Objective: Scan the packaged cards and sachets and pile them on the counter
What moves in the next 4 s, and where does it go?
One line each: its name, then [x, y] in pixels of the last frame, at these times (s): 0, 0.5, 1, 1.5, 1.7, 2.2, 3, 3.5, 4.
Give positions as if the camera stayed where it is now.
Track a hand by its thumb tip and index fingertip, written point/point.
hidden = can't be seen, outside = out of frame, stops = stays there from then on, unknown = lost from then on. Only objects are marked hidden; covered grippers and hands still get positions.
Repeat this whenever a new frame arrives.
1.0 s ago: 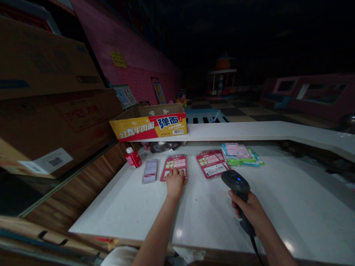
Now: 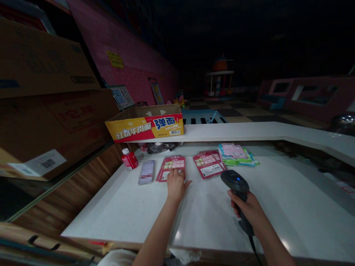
red packaged card: [209, 165] [209, 164] [205, 156] [203, 158] [204, 159] [205, 159] [172, 169] stops
left hand: [189, 180]/[184, 174] [206, 175]/[199, 170] [198, 168]/[197, 168] [196, 170]/[195, 170] [197, 170]/[196, 170] [198, 170]/[197, 170] [159, 175]/[160, 170] [179, 179]/[178, 175] [194, 174]/[196, 169]

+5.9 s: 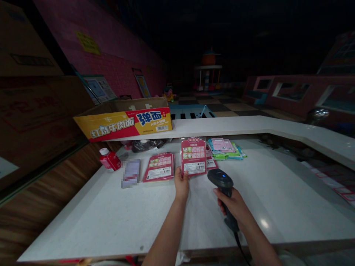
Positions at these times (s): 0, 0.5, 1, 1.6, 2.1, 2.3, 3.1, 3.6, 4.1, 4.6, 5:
black handheld barcode scanner: [224, 190] [224, 190] [231, 190] [225, 190] [225, 190] [226, 190] [236, 190] [234, 191] [233, 191] [227, 191] [229, 192]
red packaged card: [194, 157] [194, 157] [193, 159] [159, 168] stops
left hand: [187, 169]/[186, 167] [188, 170]/[186, 168] [185, 171]/[184, 169] [145, 178]/[143, 171] [169, 181]/[171, 174] [170, 181]/[173, 174] [200, 168]/[190, 168] [189, 167]/[190, 168] [193, 169]/[188, 170] [191, 171]/[187, 170] [191, 171]/[187, 170]
right hand: [213, 188]/[218, 193] [213, 187]/[218, 194] [219, 190]/[223, 196] [213, 192]/[218, 198] [213, 193]/[217, 199] [214, 192]/[218, 196] [224, 190]/[228, 196] [223, 191]/[227, 197] [222, 190]/[226, 195] [216, 191]/[221, 198] [218, 191]/[223, 198]

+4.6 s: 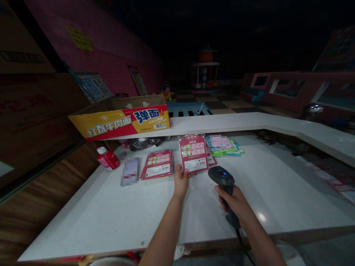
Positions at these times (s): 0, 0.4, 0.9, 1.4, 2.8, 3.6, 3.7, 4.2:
black handheld barcode scanner: [225, 186] [227, 186] [230, 187] [226, 186] [230, 180] [229, 181] [227, 181] [222, 183]
red packaged card: [194, 154] [194, 154] [193, 155] [156, 165] stops
red packaged card: hidden hidden hidden [201, 156] [201, 156] [197, 157] [197, 158] [194, 153]
left hand: [189, 168]/[185, 167] [189, 168]/[185, 167] [185, 167]/[182, 167] [143, 175]/[144, 172] [199, 165]/[190, 164] [192, 163]/[188, 163] [193, 165]/[188, 165] [189, 167]/[185, 166]
right hand: [214, 186]/[219, 193] [216, 186]/[221, 193] [218, 186]/[222, 191] [214, 188]/[219, 193] [220, 180]/[224, 184] [219, 180]/[223, 184] [218, 180]/[221, 184] [212, 184]/[216, 188]

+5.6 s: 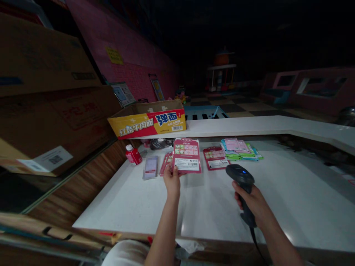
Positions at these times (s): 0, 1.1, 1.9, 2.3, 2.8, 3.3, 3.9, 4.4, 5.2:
black handheld barcode scanner: [243, 185] [241, 184] [257, 179] [258, 181] [257, 182] [244, 181] [244, 184] [246, 183] [242, 184]
red packaged card: [186, 156] [175, 161] [175, 161] [175, 161] [175, 161] [175, 161] [175, 161] [175, 161] hidden
red packaged card: [215, 158] [215, 158] [217, 157] [218, 157] [217, 155] [205, 151] [205, 152] [211, 157] [177, 163]
left hand: [178, 166]/[175, 162] [187, 173]/[190, 169] [213, 157]/[210, 159] [211, 157]/[209, 158] [218, 165]/[211, 159] [200, 164]/[197, 164] [200, 165]/[196, 164] [203, 166]/[200, 164] [170, 169]/[173, 160]
right hand: [231, 182]/[235, 187] [229, 181]/[233, 186] [244, 176]/[247, 180] [246, 177]/[248, 181] [244, 178]/[247, 182] [233, 180]/[237, 183] [232, 184]/[239, 194] [234, 182]/[238, 188] [230, 182]/[234, 188]

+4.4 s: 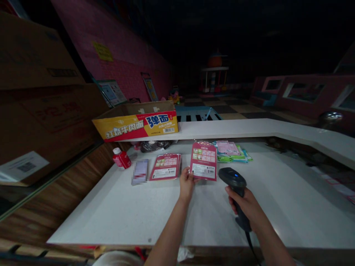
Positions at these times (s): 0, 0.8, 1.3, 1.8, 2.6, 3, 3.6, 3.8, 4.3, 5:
black handheld barcode scanner: [236, 188] [232, 188] [230, 188] [230, 188] [233, 178] [244, 175] [246, 174] [245, 174] [229, 179] [228, 186]
red packaged card: [203, 160] [168, 167] [166, 164] stops
small pink sachet: [223, 147] [223, 147] [223, 147] [223, 147] [223, 147] [223, 147] [224, 144] [216, 146] [198, 159] [197, 159]
left hand: [194, 170]/[192, 168] [160, 175]/[164, 165] [169, 181]/[173, 169] [168, 177]/[174, 168] [192, 173]/[194, 166] [212, 158]/[214, 155] [219, 148]/[217, 150] [213, 151]/[210, 154] [194, 163]/[192, 167] [193, 164]/[191, 168]
right hand: [224, 187]/[228, 193] [220, 187]/[224, 193] [219, 188]/[223, 193] [219, 187]/[224, 193] [225, 180]/[226, 179] [237, 174]/[236, 174] [240, 172]/[238, 172] [240, 172]/[237, 173] [223, 180]/[223, 179] [218, 187]/[224, 195]

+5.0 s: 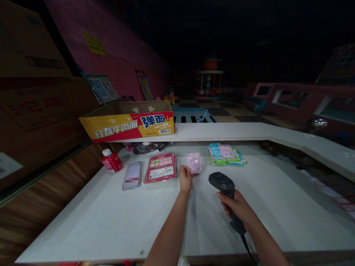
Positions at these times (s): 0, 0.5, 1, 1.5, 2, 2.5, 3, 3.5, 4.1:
black handheld barcode scanner: [226, 191] [233, 182] [237, 179] [239, 177] [240, 175] [239, 176] [230, 178] [218, 187] [224, 182]
small pink sachet: [194, 163] [196, 166] [164, 160] stops
small blue sachet: [215, 150] [215, 150] [215, 150] [215, 150] [212, 149] [207, 151] [191, 163] stops
left hand: [189, 168]/[187, 172] [190, 169]/[188, 172] [156, 162]/[157, 162] [182, 157]/[183, 156] [213, 151]/[209, 151] [202, 152]/[203, 154] [185, 167]/[185, 168] stops
right hand: [216, 193]/[222, 201] [226, 180]/[226, 183] [234, 178]/[229, 180] [237, 176]/[232, 177] [238, 172]/[232, 174] [237, 172]/[231, 175] [223, 176]/[222, 178] [209, 187]/[214, 191] [216, 180]/[218, 184]

